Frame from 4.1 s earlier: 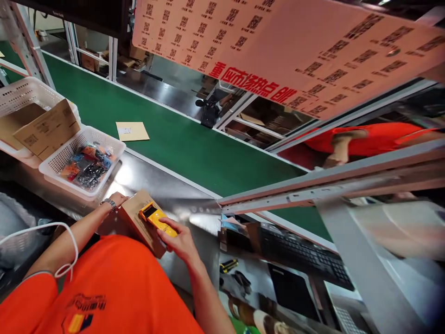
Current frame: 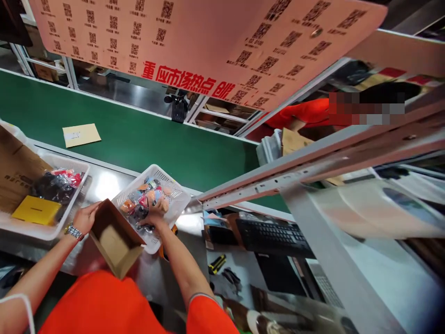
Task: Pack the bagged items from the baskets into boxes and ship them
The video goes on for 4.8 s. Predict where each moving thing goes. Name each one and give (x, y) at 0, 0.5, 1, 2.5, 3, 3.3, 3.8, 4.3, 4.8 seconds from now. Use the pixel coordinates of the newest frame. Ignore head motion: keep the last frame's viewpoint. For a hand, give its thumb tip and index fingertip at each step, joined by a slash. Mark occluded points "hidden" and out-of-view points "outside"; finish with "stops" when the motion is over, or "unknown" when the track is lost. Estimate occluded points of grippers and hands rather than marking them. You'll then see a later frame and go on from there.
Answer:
bunch of bagged orange, red and dark items: (139, 204) (144, 208) (138, 212) (111, 236) (111, 236) (111, 236) (111, 236) hidden hidden
bunch of bagged peach and dark items: (157, 198) hidden hidden (140, 202) (154, 199) (118, 218) (110, 237) (111, 242) (111, 242)
right hand: (140, 225)/(150, 197) (150, 219)/(149, 204) (136, 222)/(143, 201) (135, 211)/(139, 200) (146, 205)/(156, 191) (106, 234)/(120, 207) (106, 260)/(102, 220) (136, 218)/(135, 202) (141, 229)/(128, 199)

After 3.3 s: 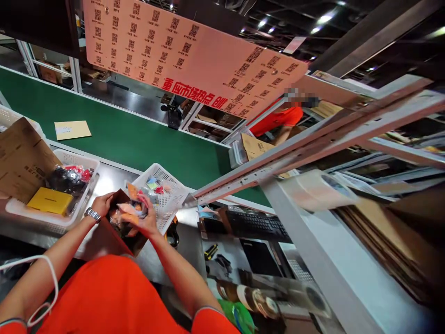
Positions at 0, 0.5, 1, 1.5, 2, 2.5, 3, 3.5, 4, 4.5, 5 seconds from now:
bunch of bagged peach and dark items: (134, 204) (124, 223) (126, 227) (126, 227) (126, 227) (126, 227) hidden hidden hidden hidden hidden
bunch of bagged black and blue items: (141, 196) (141, 196) (141, 196) (135, 201) (140, 205) (168, 193) (119, 218) (123, 225) (123, 225) hidden hidden
bunch of bagged black items: hidden hidden hidden hidden hidden (143, 202) (143, 202) (144, 203) (145, 204) (119, 215) (122, 222)
right hand: (126, 216)/(136, 195) (122, 243)/(117, 208) (147, 206)/(146, 193) (145, 221)/(134, 194) (151, 213)/(143, 204) (164, 197)/(167, 187) (126, 237)/(117, 209) (154, 209)/(146, 193) (148, 202)/(143, 200) (123, 224)/(121, 208) (159, 184)/(172, 182)

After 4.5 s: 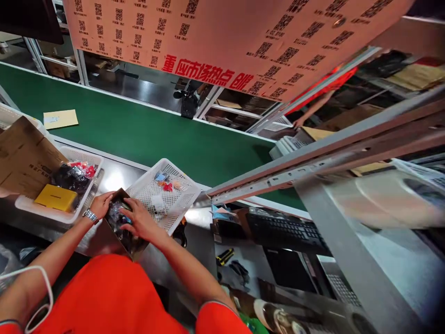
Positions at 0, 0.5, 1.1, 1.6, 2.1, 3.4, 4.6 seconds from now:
small brown cardboard box: (126, 224) (131, 227) (134, 226) (133, 227) (135, 233) (127, 240) (132, 237)
bunch of small bagged blue, red and peach items: (165, 182) (166, 181) (157, 178) (160, 181) (155, 188) (127, 235) (133, 233)
left hand: (112, 196)/(116, 194) (114, 197)/(118, 195) (114, 198)/(118, 197) (114, 198)/(118, 196) (115, 205)/(120, 202) unknown
right hand: (122, 225)/(119, 209) (166, 181)/(182, 178) (158, 181)/(159, 177) (159, 182)/(158, 180) (155, 191)/(153, 189) (131, 250)/(127, 238) (141, 236)/(142, 218)

